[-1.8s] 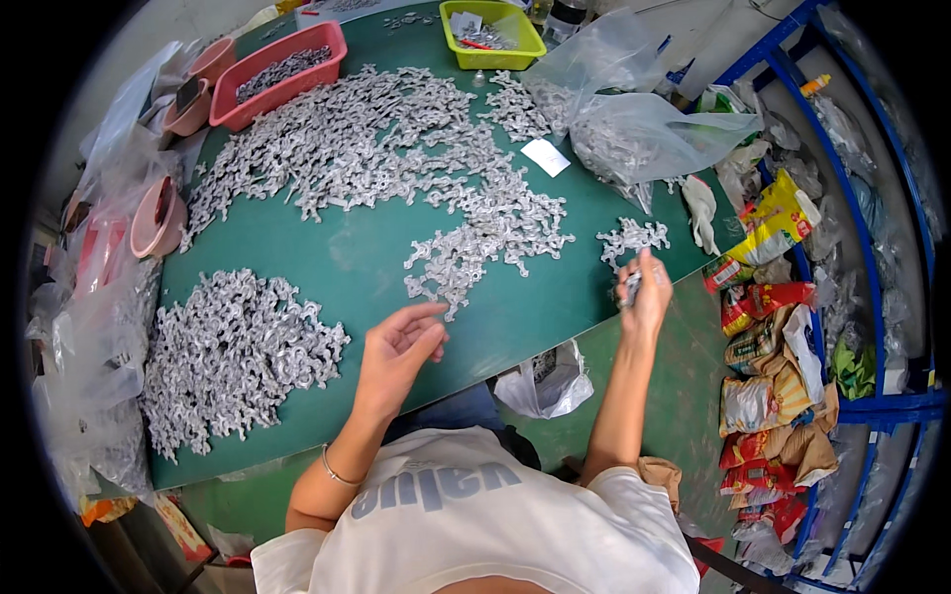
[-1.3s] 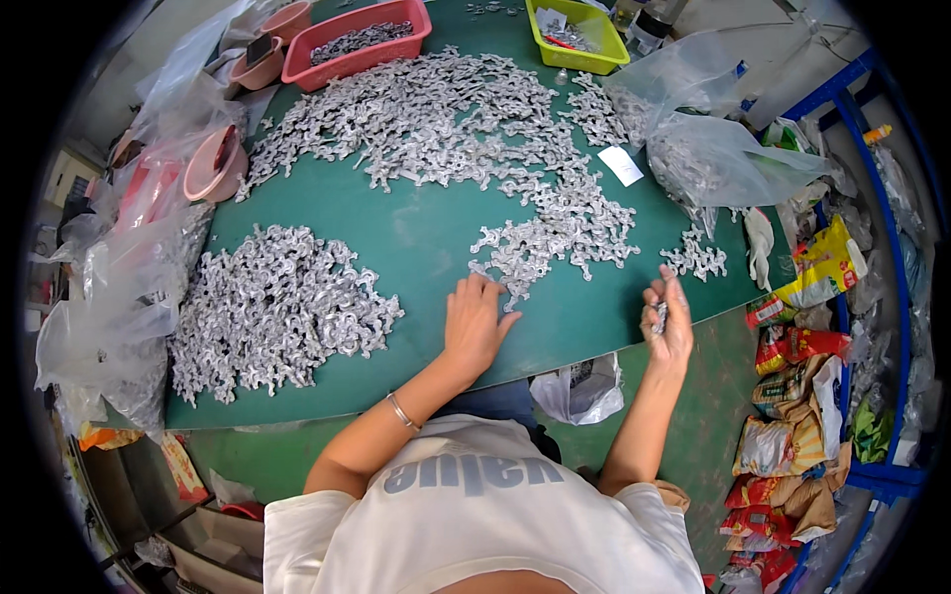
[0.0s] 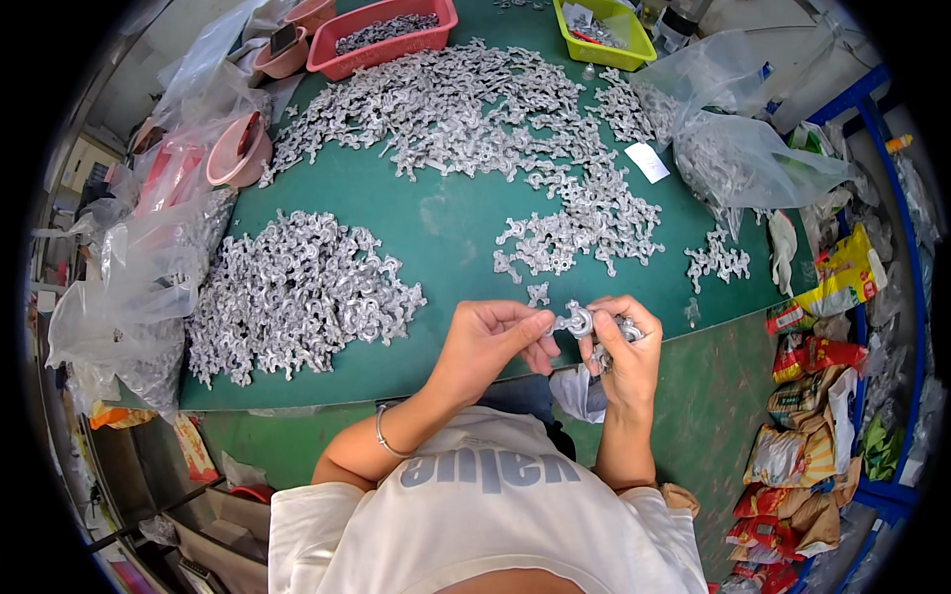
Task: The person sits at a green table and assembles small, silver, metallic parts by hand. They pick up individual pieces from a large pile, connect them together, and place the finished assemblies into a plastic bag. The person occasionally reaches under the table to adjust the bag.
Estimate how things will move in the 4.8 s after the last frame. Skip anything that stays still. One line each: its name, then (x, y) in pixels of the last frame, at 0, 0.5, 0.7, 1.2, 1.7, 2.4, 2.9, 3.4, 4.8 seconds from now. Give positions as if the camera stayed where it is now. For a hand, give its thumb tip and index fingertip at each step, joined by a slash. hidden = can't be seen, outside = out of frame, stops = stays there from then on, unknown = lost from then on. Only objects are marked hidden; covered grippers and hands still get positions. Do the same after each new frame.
bunch of silver metal parts: (620, 336) (589, 344) (601, 332) (602, 336) (604, 348) (602, 357) (603, 372) (611, 383) (647, 393)
silver metal part: (538, 294) (538, 294) (538, 294) (547, 289) (570, 332) (573, 338) (584, 358) (593, 374) (625, 390)
left hand: (543, 318)/(553, 329) (557, 332)/(566, 338) (546, 326)/(543, 320) (534, 307)/(532, 302) (545, 332)/(555, 344) (548, 340)/(557, 352) (559, 389)/(572, 377) (568, 406)/(575, 391) (612, 413)/(623, 408)
right hand: (596, 314)/(589, 313) (610, 302)/(583, 306) (614, 300)/(593, 311) (595, 306)/(587, 286) (594, 321)/(575, 311) (602, 322)/(579, 315) (615, 338)/(588, 330) (621, 351)/(593, 347) (674, 367)/(642, 360)

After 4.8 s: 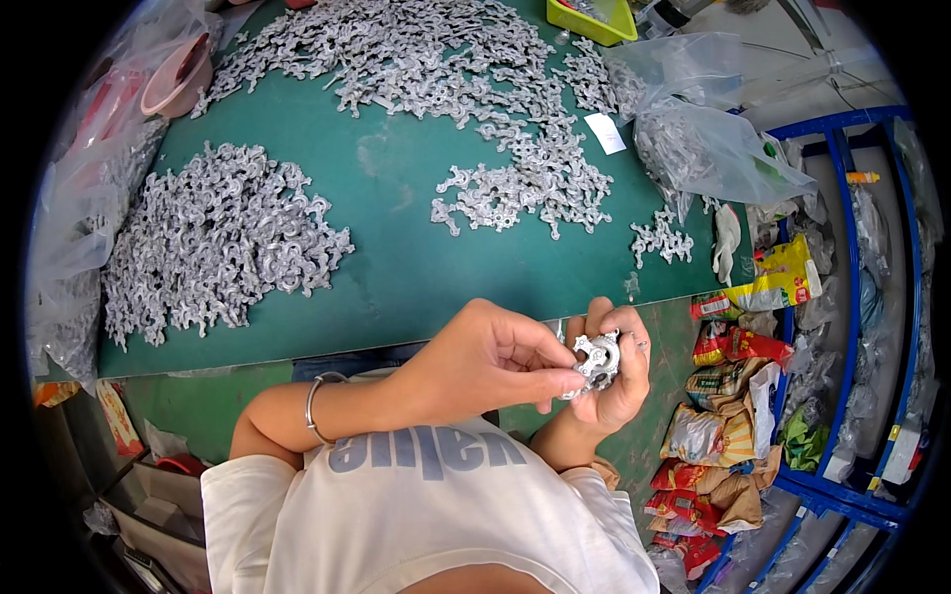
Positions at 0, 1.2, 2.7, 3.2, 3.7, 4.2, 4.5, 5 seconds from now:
bunch of silver metal parts: (603, 365) (600, 334) (581, 349) (577, 345) (580, 327) (549, 296) (541, 293) (558, 324)
silver metal part: (593, 361) (574, 324) (564, 337) (563, 339) hidden hidden hidden hidden
silver metal part: (444, 215) (444, 215) (444, 215) (444, 215) (444, 215) (445, 212) (486, 246) (511, 306)
left hand: (569, 385)/(579, 380) (542, 331)/(560, 350) (541, 386)/(553, 341) (538, 390)/(549, 344) (536, 376)/(543, 329) (438, 226)/(441, 203) (467, 252)/(469, 243) (496, 300)/(511, 279)
right hand: (634, 340)/(600, 329) (602, 316)/(582, 306) (604, 318)/(566, 307) (598, 316)/(561, 305) (620, 305)/(578, 303) (553, 260)/(545, 255) (521, 271)/(524, 242) (530, 309)/(532, 294)

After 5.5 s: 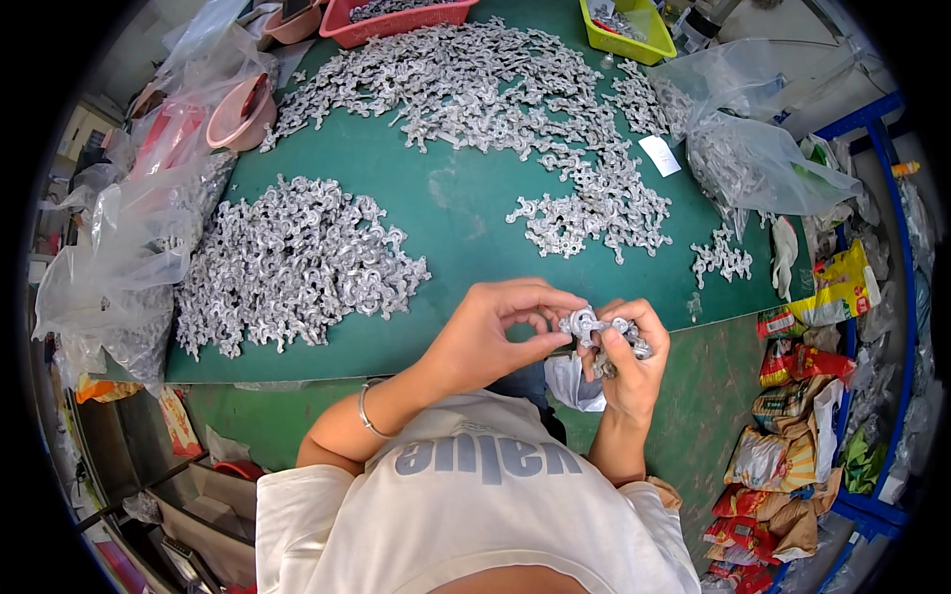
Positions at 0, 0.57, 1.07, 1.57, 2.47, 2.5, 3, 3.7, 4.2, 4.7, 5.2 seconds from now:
bunch of silver metal parts: (623, 345) (607, 350) (609, 351) (617, 345) (627, 351) (631, 354) (627, 380) (620, 380) (628, 355) (604, 335) (602, 322)
silver metal part: (582, 325) (592, 322) (591, 322) (593, 322) (590, 317) (594, 320) (592, 335) (587, 328) (591, 321) (504, 216) hidden
left hand: (561, 342)/(582, 306) (566, 310)/(576, 320) (565, 306)/(576, 323) (572, 309)/(580, 323) (566, 301)/(582, 314) (569, 303)/(586, 314) (569, 309)/(588, 332) (566, 328)/(585, 295) (565, 329)/(573, 279) (486, 220)/(494, 213) (550, 146)/(547, 126)
right hand: (607, 328)/(605, 319) (624, 313)/(608, 323) (622, 314)/(609, 323) (613, 316)/(610, 322) (599, 321)/(605, 322) (601, 321)/(608, 322) (587, 344)/(611, 339) (579, 347)/(604, 338) (598, 332)/(609, 320) (622, 296)/(603, 295) (620, 286)/(609, 288)

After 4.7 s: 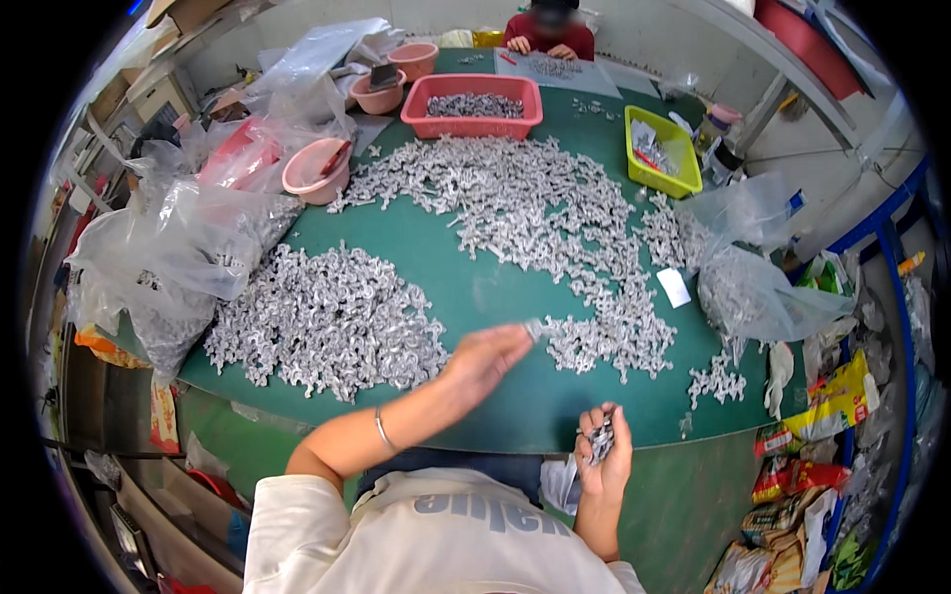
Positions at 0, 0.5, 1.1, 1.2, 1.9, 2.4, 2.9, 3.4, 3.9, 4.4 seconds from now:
silver metal part: hidden hidden (559, 355) (554, 356) (592, 419) (498, 352) hidden hidden hidden hidden
silver metal part: hidden hidden hidden hidden (556, 327) (556, 327) (556, 327) (576, 375) (591, 421) (594, 427)
left hand: (518, 330)/(525, 325) (580, 274)/(581, 254) (548, 361)/(555, 343) (549, 361)/(551, 350) (571, 422)/(572, 425) (484, 368)/(478, 362) (537, 337)/(538, 316) (560, 381)/(563, 368) (565, 424)/(575, 410) (565, 427)/(567, 417)
right hand: (620, 409)/(605, 406) (621, 400)/(611, 401) (639, 408)/(629, 416) (635, 409)/(625, 410) (610, 421)/(601, 403) (614, 405)/(607, 392) (606, 402)/(596, 394) (605, 405)/(604, 383) (612, 419)/(602, 414) (616, 418)/(603, 421)

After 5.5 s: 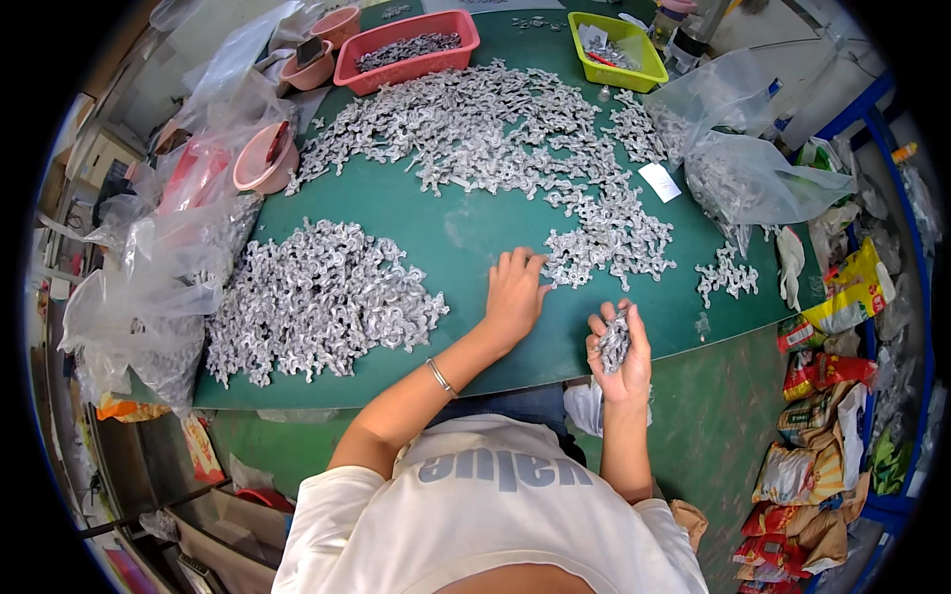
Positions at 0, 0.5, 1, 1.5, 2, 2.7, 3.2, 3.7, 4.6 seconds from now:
bunch of silver metal parts: (614, 343) (618, 349) (632, 400) hidden hidden hidden hidden hidden hidden
silver metal part: (556, 273) (557, 273) (532, 270) (584, 326) (611, 363) (616, 364) (608, 355) (613, 350) (634, 337)
left hand: (544, 284)/(544, 261) (549, 285)/(551, 270) (522, 263)/(527, 267) (570, 323)/(573, 324) (606, 353)/(606, 341) (588, 370)/(588, 363) (581, 344)/(582, 366) (582, 335)/(589, 343) (592, 336)/(596, 289)
right hand: (636, 308)/(622, 306) (634, 318)/(624, 314) (649, 387)/(647, 385) (688, 364)/(698, 353) (634, 357)/(621, 340) (643, 356)/(633, 355) (639, 343)/(631, 347) (644, 331)/(632, 335) (617, 323)/(608, 301)

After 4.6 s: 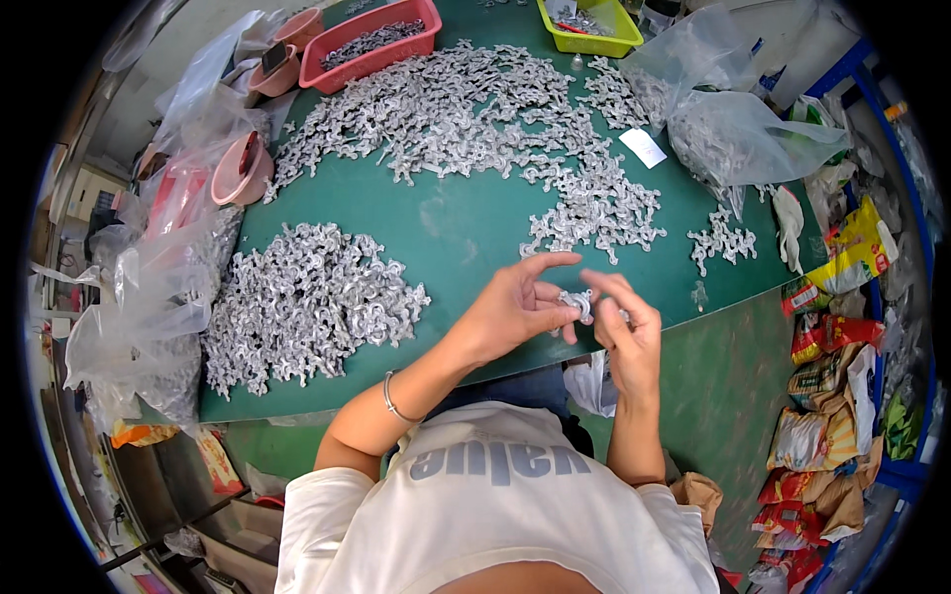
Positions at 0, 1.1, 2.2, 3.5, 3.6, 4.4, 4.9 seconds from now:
silver metal part: (576, 304) (597, 324) hidden hidden hidden hidden hidden
silver metal part: hidden hidden (571, 294) (589, 327) (589, 327) (595, 339) hidden
small bunch of silver metal parts: hidden hidden (607, 333) (622, 350) (613, 353) (613, 346) (623, 321)
left hand: (576, 317)/(579, 266) (571, 326)/(585, 285) (560, 304)/(580, 286) (552, 322)/(564, 316) (550, 321)/(563, 318) (564, 348)/(573, 340) (567, 326)/(570, 308)
right hand: (603, 301)/(592, 278) (624, 304)/(615, 320) (568, 323)/(590, 286) (613, 327)/(604, 329) (617, 324)/(605, 330) (627, 315)/(611, 326) (647, 293)/(623, 301)

